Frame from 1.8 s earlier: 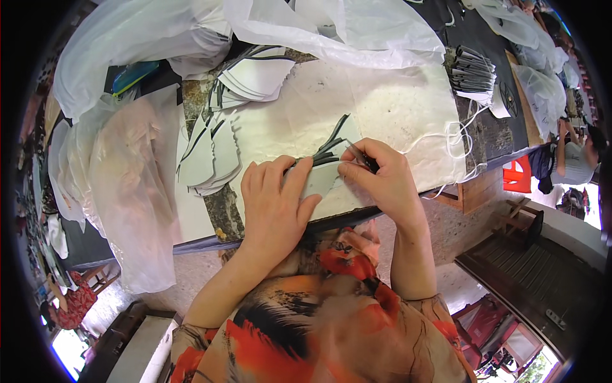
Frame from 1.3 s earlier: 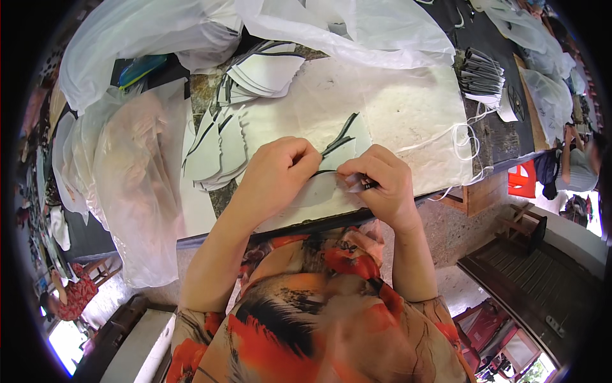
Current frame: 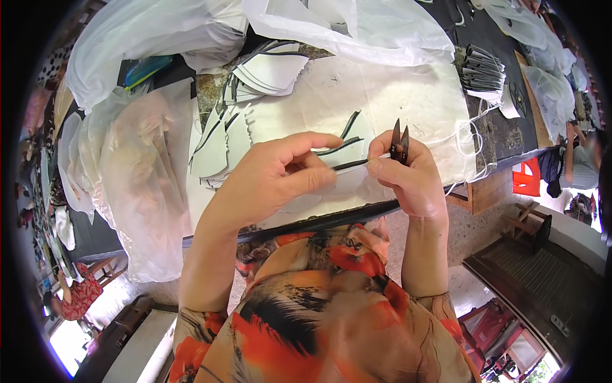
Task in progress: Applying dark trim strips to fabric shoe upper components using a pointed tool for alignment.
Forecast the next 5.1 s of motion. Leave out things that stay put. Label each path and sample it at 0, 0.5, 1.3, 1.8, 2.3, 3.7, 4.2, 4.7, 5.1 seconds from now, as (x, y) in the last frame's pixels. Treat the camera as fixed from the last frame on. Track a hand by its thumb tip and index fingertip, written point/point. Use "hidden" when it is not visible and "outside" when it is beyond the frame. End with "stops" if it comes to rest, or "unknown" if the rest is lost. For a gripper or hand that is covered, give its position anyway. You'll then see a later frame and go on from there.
black thread snips: (400, 144) (384, 143) (353, 168) (342, 162) (339, 160) hidden (357, 186) (369, 174) (338, 204)
long thin white tape: (447, 137) (445, 129) (437, 126) (440, 126) (439, 125) (437, 120) (438, 134) (431, 135) (421, 149)
pale fabric shoe piece with dark trim: (330, 185) (320, 191) (299, 207) (312, 206) (315, 204) (210, 148) stops
pale fabric shoe piece with dark trim: (348, 153) (348, 153) (348, 153) (348, 153) (348, 153) (296, 172) (310, 192) (304, 180) (309, 186)
left hand: (321, 171)/(332, 144) (330, 179)/(343, 141) (317, 180)/(324, 172) (328, 173)/(336, 166) (328, 171)/(336, 168) (306, 171)/(310, 139) (330, 153)/(332, 153) (308, 216)/(310, 198) (301, 232)/(303, 211)
right hand: (367, 164)/(369, 160) (353, 164)/(354, 159) (351, 175)/(345, 160) (350, 161)/(344, 165) (346, 154)/(338, 171) (356, 167)/(351, 165) (341, 191)/(337, 184) (344, 179)/(349, 175) (309, 214)/(314, 205)

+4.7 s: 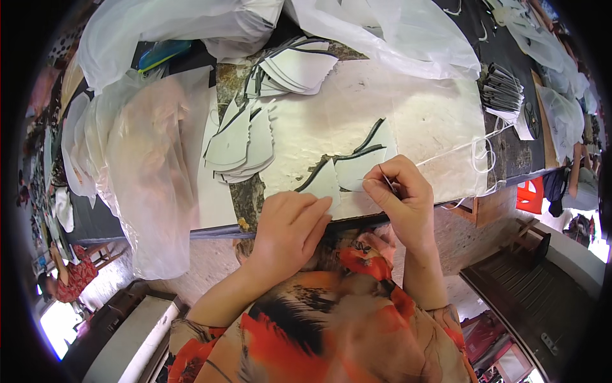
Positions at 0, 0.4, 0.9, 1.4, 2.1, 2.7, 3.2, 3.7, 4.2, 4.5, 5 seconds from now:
black thread snips: (389, 183) (355, 210) (326, 185) (326, 185) (326, 183) (335, 180) (344, 172) (354, 161) (360, 153) (360, 153) (372, 155)
long thin white tape: (451, 150) (441, 163) (436, 158) (437, 157) (435, 162) (436, 156) (441, 148) (445, 143) (450, 141) (451, 139) (457, 150)
pale fabric shoe piece with dark trim: (322, 183) (326, 189) (310, 196) (309, 202) (315, 202) (323, 202) (328, 199) (333, 195) stops
left hand: (323, 219)/(327, 201) (313, 234)/(318, 214) (316, 231)/(318, 212) (314, 230)/(317, 209) (313, 229)/(318, 212) (316, 225)/(315, 191) (318, 226)/(317, 191) (315, 224)/(323, 184) (316, 222)/(329, 178) (318, 220)/(330, 175) (323, 210)/(321, 175)
right hand: (364, 186)/(369, 182) (326, 218)/(332, 209) (318, 189)/(326, 185) (321, 190)/(326, 186) (325, 188)/(333, 182) (333, 182)/(340, 178) (345, 175)/(347, 167) (351, 165)/(355, 156) (353, 156)/(358, 152) (352, 155)/(357, 150) (356, 168)/(361, 161)

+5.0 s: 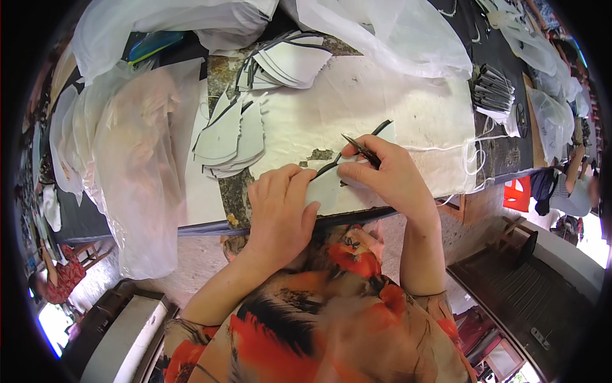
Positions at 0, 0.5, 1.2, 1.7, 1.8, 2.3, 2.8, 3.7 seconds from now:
black thread snips: (362, 151) (362, 160) (379, 165) (353, 183) (353, 184) (349, 170) (359, 160) (375, 166)
pale fabric shoe piece with dark trim: (325, 190) (328, 199) (309, 213) (298, 213) (299, 216) (319, 213) (307, 215) (217, 146)
left hand: (312, 206)/(312, 170) (318, 195)/(317, 174) (335, 193)/(329, 189) (324, 191)/(329, 182) (325, 190)/(330, 182) (340, 186)/(345, 177) (324, 192)/(328, 183) (335, 195)/(334, 167)
right hand: (346, 164)/(351, 157) (344, 173)/(347, 175) (363, 177)/(353, 176) (355, 193)/(349, 179) (354, 192)/(349, 181) (359, 169)/(346, 179) (367, 162)/(354, 185) (369, 183)/(369, 155)

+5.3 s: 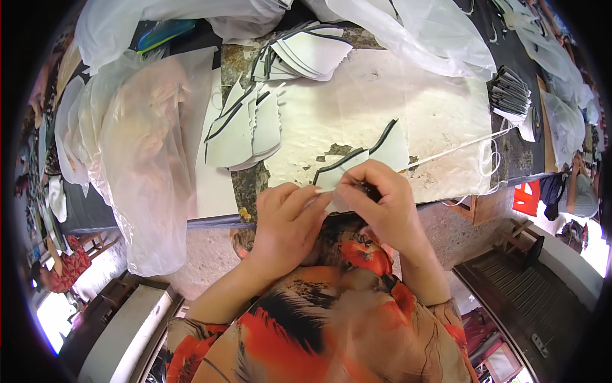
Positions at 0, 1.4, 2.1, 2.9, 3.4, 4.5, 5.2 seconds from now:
black thread snips: (368, 190) (347, 170) (359, 166) (361, 161) (361, 156) (370, 145) (379, 162)
long thin white tape: (449, 151) (451, 149) (454, 147) (455, 145) (458, 143) (470, 137) (468, 142)
pale fabric shoe piece with dark trim: (333, 179) (333, 192) (342, 188) (344, 185) (347, 183) (346, 176) (344, 188)
left hand: (319, 214)/(328, 196) (323, 206)/(327, 192) (327, 204)/(333, 173) (327, 204)/(332, 173) (328, 203)/(336, 171) (338, 192)/(339, 153) (347, 189)/(346, 159)
right hand: (343, 190)/(348, 183) (340, 172)/(347, 167) (354, 166)/(358, 160) (362, 165)/(363, 156) (360, 161)/(365, 153) (370, 150)/(377, 144) (367, 172)/(371, 163)

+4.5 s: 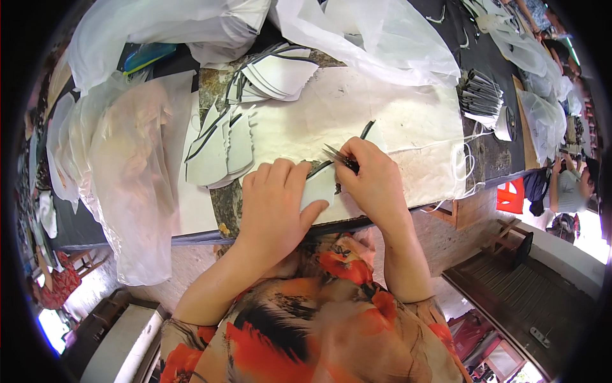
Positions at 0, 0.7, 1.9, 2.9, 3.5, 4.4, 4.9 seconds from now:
black thread snips: (342, 158) (351, 174) (337, 177) (378, 165) (330, 211) (341, 196) (331, 188)
long thin white tape: (440, 143) (438, 148) (438, 151) (454, 162) (433, 158) (426, 169) (424, 166)
pale fabric shoe piece with dark trim: (320, 190) (318, 201) (310, 218) (218, 128) stops
pale fabric shoe piece with dark trim: (376, 137) (376, 137) (376, 137) (357, 162) (358, 177) (315, 198) (312, 204)
left hand: (312, 205)/(311, 167) (321, 202)/(318, 173) (325, 194)/(334, 180) (341, 184)/(347, 152) (339, 182)/(345, 178) (314, 240)/(322, 213) (315, 238)/(323, 215)
right hand: (342, 163)/(348, 157) (340, 184)/(344, 176) (348, 175)/(337, 189) (366, 170)/(374, 145) (337, 217)/(333, 203) (328, 199)/(331, 195) (325, 193)/(329, 190)

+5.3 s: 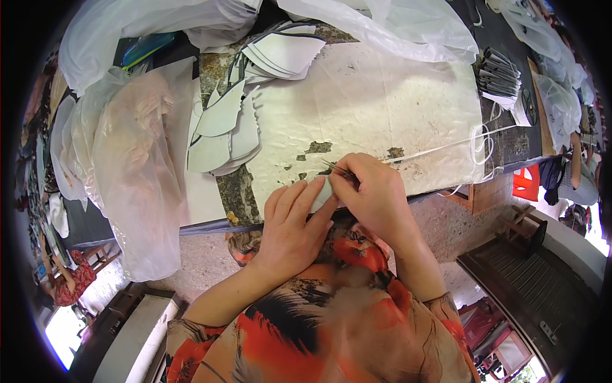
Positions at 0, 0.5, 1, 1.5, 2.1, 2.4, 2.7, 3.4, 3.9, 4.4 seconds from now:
black thread snips: (340, 171) (367, 170) (368, 172) (370, 161) (378, 152) (380, 149) (379, 149) (372, 142) (382, 161) (383, 173)
long thin white tape: (443, 146) (445, 146) (446, 145) (452, 141) (455, 135) (456, 134) (456, 134) (458, 135) (458, 144) (460, 145)
pale fabric shoe piece with dark trim: (322, 192) (340, 189) (343, 189) (351, 187) (356, 182) (356, 182) (357, 182) (352, 181) (347, 200) (347, 202)
left hand: (325, 223)/(334, 198) (323, 220)/(332, 193) (332, 220)/(329, 180) (331, 214)/(337, 176) (330, 206)/(346, 173) (330, 204)/(347, 171) (329, 204)/(346, 171) (344, 198)/(344, 159) (338, 211)/(332, 177) (356, 198)/(348, 184)
right hand: (336, 177)/(341, 173) (356, 169)/(361, 166) (357, 170)/(362, 166) (367, 163)/(369, 158) (370, 154)/(375, 149) (367, 156)/(374, 152) (364, 154)/(373, 150) (361, 150)/(371, 148) (366, 178)/(374, 165) (368, 181)/(363, 175)

